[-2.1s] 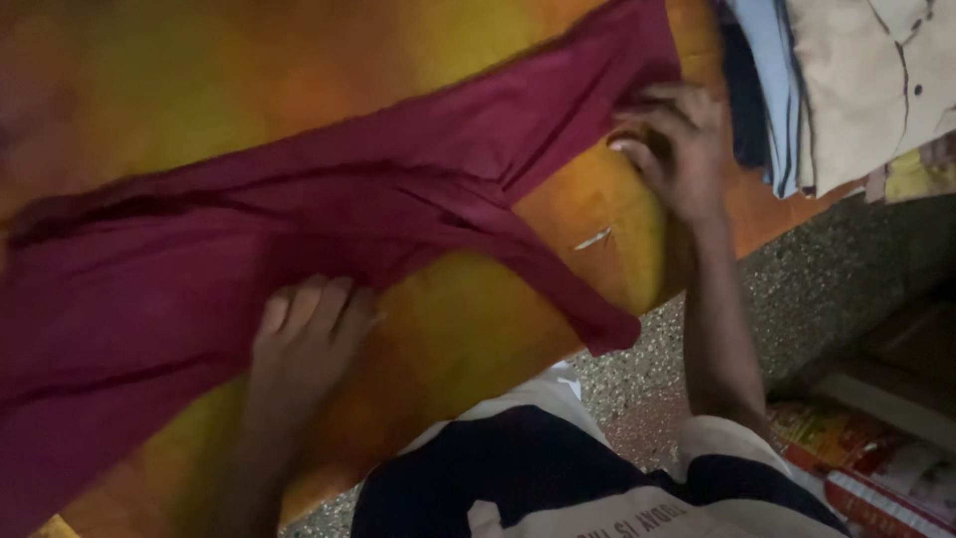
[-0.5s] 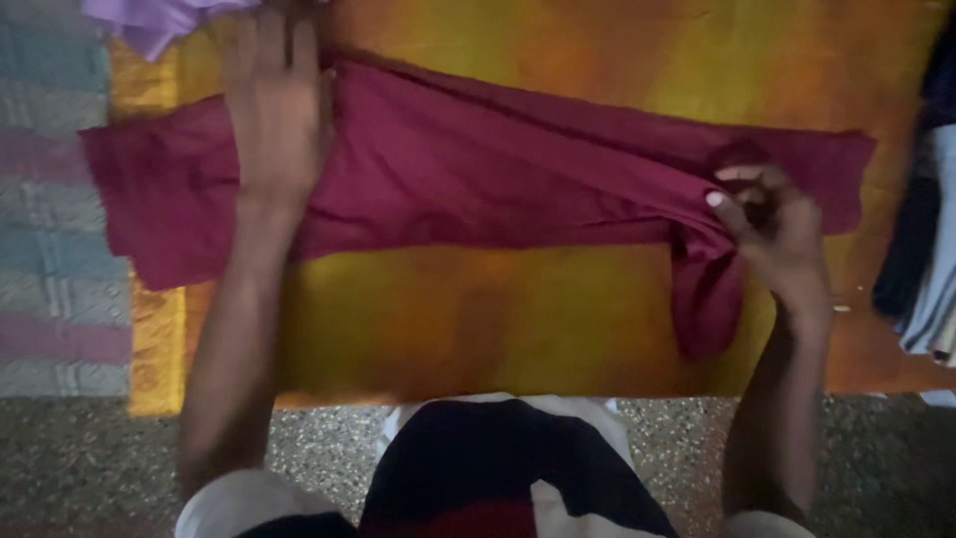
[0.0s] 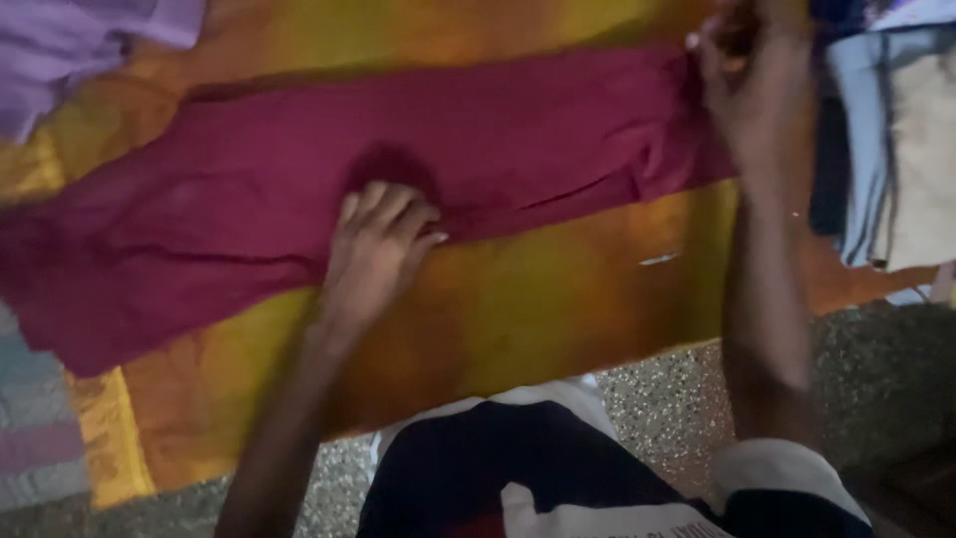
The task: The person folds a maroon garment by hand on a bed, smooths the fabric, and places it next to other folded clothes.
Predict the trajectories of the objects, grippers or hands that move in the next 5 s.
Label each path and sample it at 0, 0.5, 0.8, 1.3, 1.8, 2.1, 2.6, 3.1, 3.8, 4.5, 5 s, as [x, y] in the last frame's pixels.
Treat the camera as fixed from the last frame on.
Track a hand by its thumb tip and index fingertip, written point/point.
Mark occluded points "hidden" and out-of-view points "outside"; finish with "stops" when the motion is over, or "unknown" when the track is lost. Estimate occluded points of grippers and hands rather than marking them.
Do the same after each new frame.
maroon leggings: [366, 157] [390, 165] [394, 171] [412, 169] [382, 162] [432, 167] [433, 162] [436, 178] [414, 214] [370, 236] [336, 229]
left hand: [443, 237]/[437, 212] [409, 189]/[409, 189] [393, 180]/[392, 182] [397, 185]/[394, 177] [368, 190]/[364, 190] [400, 232]/[387, 226] [430, 265]/[416, 241] [421, 269]/[439, 237] [388, 283]/[403, 249] [286, 179]/[248, 153] [48, 326]/outside
right hand: [703, 26]/[715, 15] [662, 200]/[702, 168] [711, 181]/[725, 169] [859, 139]/[857, 135] unknown

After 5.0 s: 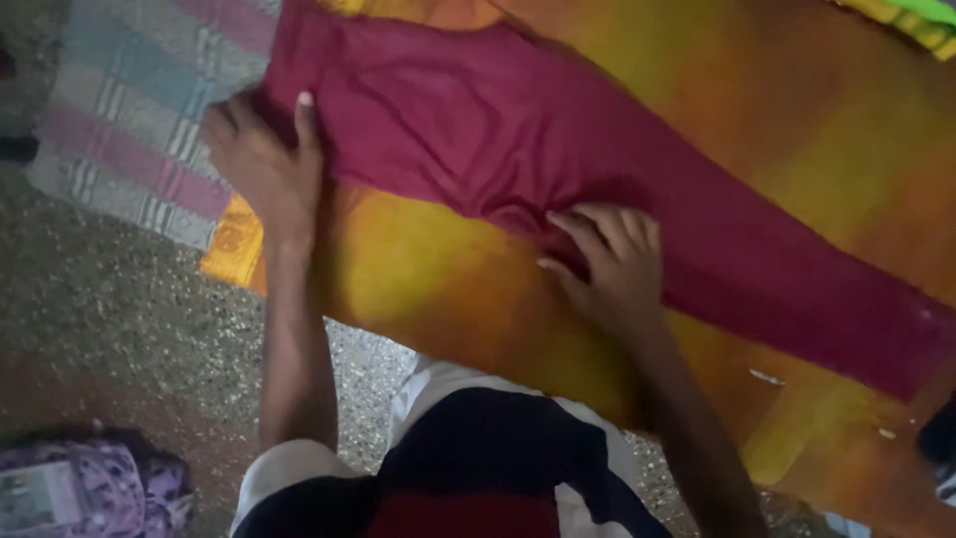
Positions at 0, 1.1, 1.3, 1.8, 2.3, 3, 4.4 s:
maroon leggings: [575, 164] [543, 154] [546, 151] [549, 149] [568, 157] [538, 149] [585, 164]
left hand: [307, 103]/[248, 93] [298, 99]/[274, 106] [265, 67]/[247, 71] [284, 101]/[252, 90] [333, 10]/[319, 0] [468, 102]/[461, 40] [683, 321]/[728, 265]
right hand: [547, 261]/[559, 221] [539, 250]/[529, 233] [536, 255]/[524, 230] [537, 255]/[528, 231] [531, 255]/[527, 231] [542, 141]/[574, 69] [930, 338]/[920, 345]

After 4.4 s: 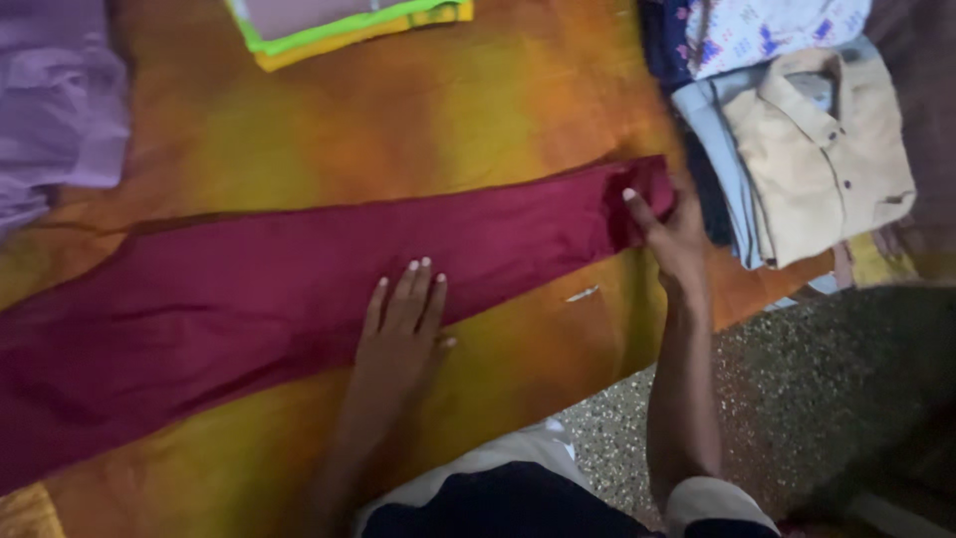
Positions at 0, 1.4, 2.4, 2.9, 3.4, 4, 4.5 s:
maroon leggings: [284, 291] [233, 313] [253, 317] [373, 280] [350, 282] [293, 300] [269, 327]
left hand: [455, 334]/[440, 275] [295, 321]/[280, 290] [288, 331]/[273, 310] [398, 303]/[388, 277] [392, 299]/[382, 275] [288, 306]/[260, 280] [162, 370]/[161, 339]
right hand: [619, 197]/[623, 203] [405, 354]/[378, 314] [469, 275]/[482, 257] [581, 233]/[584, 228] [532, 255]/[533, 220] [405, 347]/[390, 305] [430, 325]/[417, 291]

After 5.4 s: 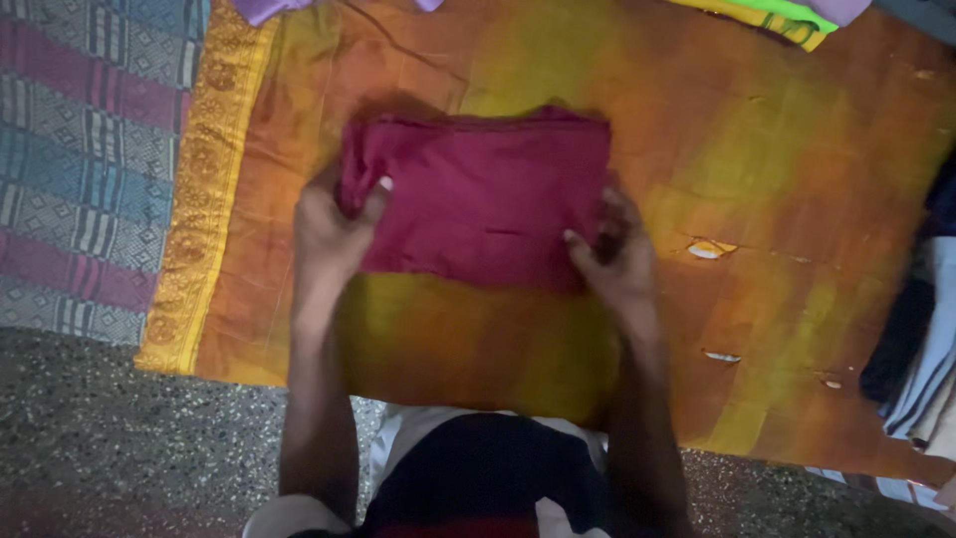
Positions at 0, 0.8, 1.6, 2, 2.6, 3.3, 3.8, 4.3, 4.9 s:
maroon leggings: [478, 199] [538, 203] [588, 197] [600, 190] [592, 204] [585, 199] [599, 213] [646, 194] [742, 85]
left hand: [383, 193]/[376, 187] [484, 201]/[466, 168] [613, 347]/[617, 255] [586, 274]/[593, 241] [509, 230]/[482, 182] [530, 235]/[490, 182] [550, 250]/[536, 189] [587, 217]/[579, 146] [570, 145]/[571, 99]
right hand: [567, 234]/[602, 192] [599, 243]/[621, 206] [623, 235]/[631, 204] [626, 231]/[647, 192] [622, 271]/[612, 234] [673, 215]/[697, 196] [638, 246]/[657, 193] [684, 237]/[697, 206] [814, 119]/[793, 110]

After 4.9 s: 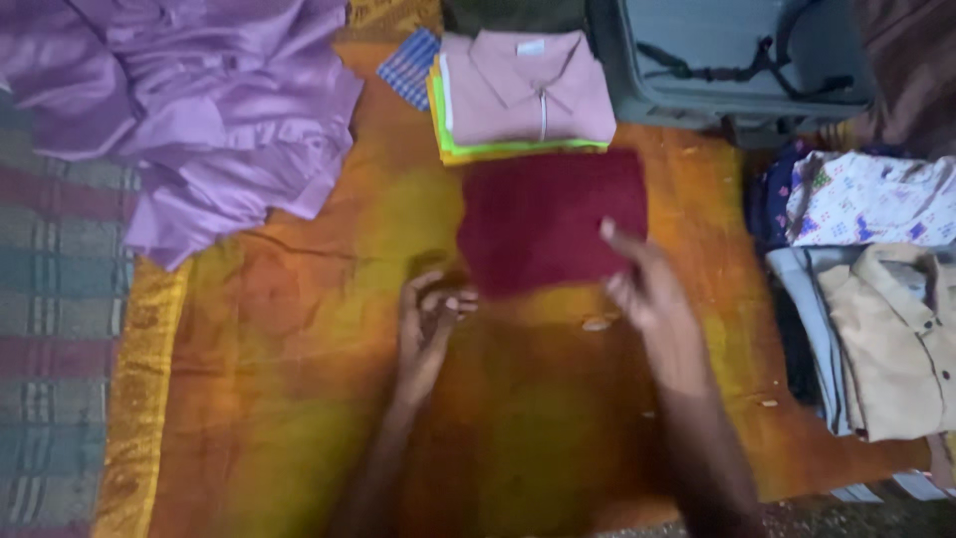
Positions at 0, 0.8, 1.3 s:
maroon leggings: [553, 221] outside outside
left hand: [452, 302]/[441, 270] [439, 266]/[426, 237] [439, 262]/[430, 233]
right hand: [605, 226]/[595, 223] outside outside

